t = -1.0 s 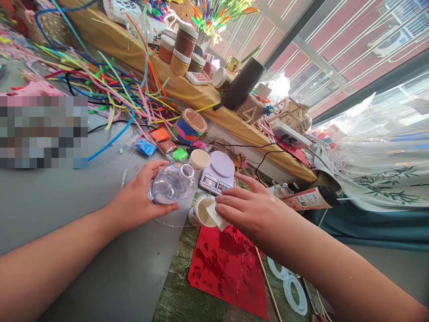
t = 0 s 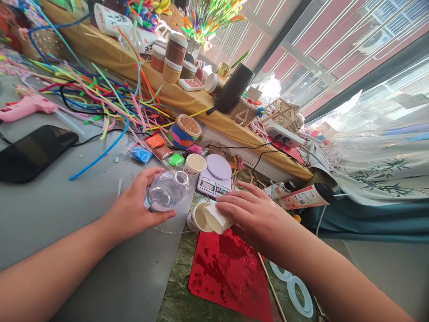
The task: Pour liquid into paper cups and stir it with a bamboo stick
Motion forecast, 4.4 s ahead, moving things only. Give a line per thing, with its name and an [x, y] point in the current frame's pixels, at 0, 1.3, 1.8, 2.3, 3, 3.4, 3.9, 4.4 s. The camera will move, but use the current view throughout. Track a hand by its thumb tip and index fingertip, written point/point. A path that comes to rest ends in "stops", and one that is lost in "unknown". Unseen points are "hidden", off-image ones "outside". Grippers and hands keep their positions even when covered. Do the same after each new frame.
large clear plastic bottle: [168, 191] [155, 184] [159, 185] [159, 186] [159, 186] [163, 187] stops
white printed paper cup: [217, 217] [229, 215] [226, 217] [228, 212] [229, 213] [231, 213] [228, 215] [219, 215]
left hand: [173, 210]/[162, 172] [164, 196]/[156, 171] [166, 200]/[157, 165] unknown
right hand: [230, 218]/[215, 213] [230, 219]/[225, 196] [231, 219]/[220, 200] [231, 216]/[222, 196] [223, 220]/[227, 191] [229, 218]/[224, 195] [234, 215]/[219, 203] [226, 220]/[213, 209]

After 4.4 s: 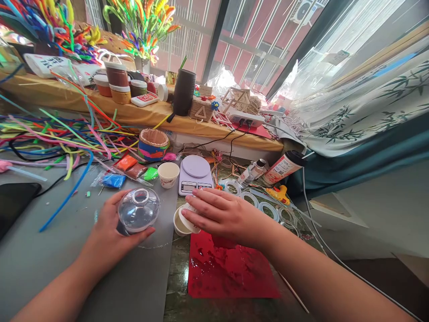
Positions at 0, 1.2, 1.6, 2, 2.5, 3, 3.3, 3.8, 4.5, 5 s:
white printed paper cup: [190, 217] [197, 214] [200, 211] [205, 198] [192, 194] [188, 197] stops
white paper cup of liquid: [182, 222] [182, 222] [182, 222] [182, 222] [182, 222] [182, 222] [182, 222] [187, 222] [187, 231] [186, 232]
right hand: [200, 219]/[185, 213] [208, 214]/[192, 208] [207, 213]/[196, 201] [201, 209]/[203, 189] [187, 206]/[188, 186] [188, 211]/[184, 192] [203, 223]/[201, 200] [182, 239]/[191, 214] [181, 254]/[186, 227] [185, 258]/[189, 231]

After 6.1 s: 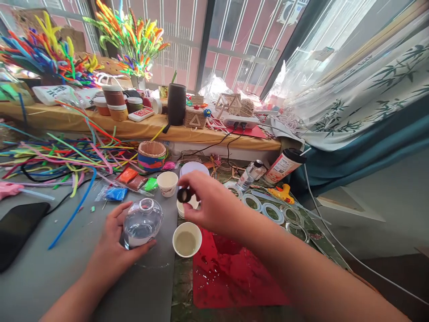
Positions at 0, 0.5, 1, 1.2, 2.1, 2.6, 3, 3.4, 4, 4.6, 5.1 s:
large clear plastic bottle: [142, 223] [145, 227] [145, 226] [146, 226] [141, 231] [183, 179] [227, 155] [231, 157] [234, 160] [236, 164] [236, 164]
black bottle cap: [184, 195] [143, 212] [146, 215] [149, 217] [161, 212] [198, 153] [237, 124] [240, 140] [239, 145] [238, 150] [238, 150]
white printed paper cup: [185, 208] [185, 208] [185, 208] [185, 208] [185, 208] [185, 208] [185, 208] [185, 208] [185, 208] [211, 227] [190, 207]
left hand: [152, 235]/[132, 203] [152, 240]/[131, 204] [153, 240]/[129, 206] [152, 240]/[130, 206] [152, 238]/[134, 208] [140, 225]/[123, 200] [130, 219]/[124, 202] stops
right hand: [189, 204]/[178, 189] [154, 214]/[135, 214] [149, 225]/[144, 215] [154, 230]/[159, 217] [143, 221]/[166, 217] [183, 155]/[198, 160] [231, 131]/[239, 140] [233, 146]/[238, 141] unknown

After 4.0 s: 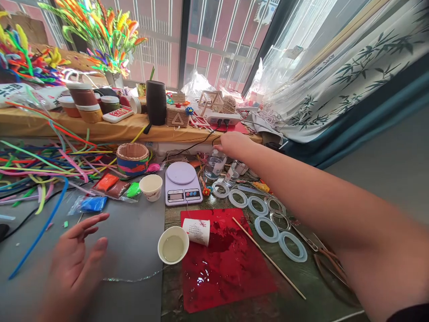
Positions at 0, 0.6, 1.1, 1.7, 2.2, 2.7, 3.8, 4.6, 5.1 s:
white printed paper cup: [196, 232] [200, 229] [176, 210] [171, 208] stops
white paper cup of liquid: [173, 245] [173, 245] [173, 245] [173, 245] [173, 245] [173, 245] [173, 247] [215, 230] [209, 232]
bamboo stick: [268, 258] [268, 258] [268, 258] [268, 258] [267, 257] [271, 249] [278, 225] [338, 224] [259, 236]
left hand: [104, 235]/[102, 216] [106, 235]/[105, 215] [104, 235]/[104, 216] [112, 238]/[108, 235] [111, 236]/[107, 259] [129, 239]/[128, 242] [176, 260]/[161, 225] [211, 242]/[201, 211] [200, 243]/[199, 217]

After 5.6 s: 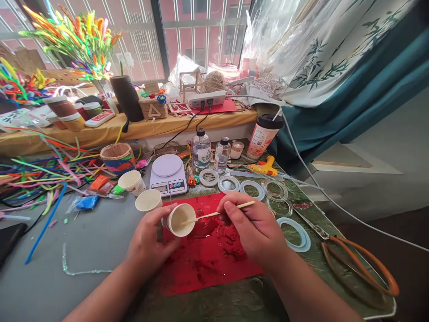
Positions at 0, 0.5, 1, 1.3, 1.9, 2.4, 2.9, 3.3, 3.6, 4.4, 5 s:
bamboo stick: [218, 213] [231, 231] [232, 225] [234, 223] [225, 228] [230, 225] [230, 228] [229, 224] [228, 224] [229, 232] [226, 228]
right hand: [229, 199]/[221, 212] [231, 211]/[223, 225] [228, 220]/[222, 232] [230, 218]/[222, 231] [227, 214]/[221, 230] [229, 213]/[221, 226] [228, 219]/[221, 232] [225, 223]/[219, 236] [222, 222]/[216, 235] [223, 228]/[218, 240] [223, 226]/[218, 239]

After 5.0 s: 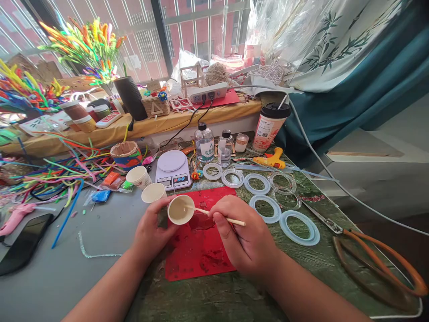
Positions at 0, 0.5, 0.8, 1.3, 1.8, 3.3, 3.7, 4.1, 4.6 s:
bamboo stick: [214, 215] [217, 215] [216, 215] [215, 218] [216, 213] [223, 211] [215, 205] [223, 204] [216, 219]
right hand: [217, 214]/[211, 227] [216, 213]/[211, 226] [218, 214]/[212, 227] [217, 213]/[211, 226] [219, 211]/[212, 225] [228, 210]/[218, 217] [226, 195]/[218, 206] [234, 197]/[224, 207] [217, 220]/[211, 231]

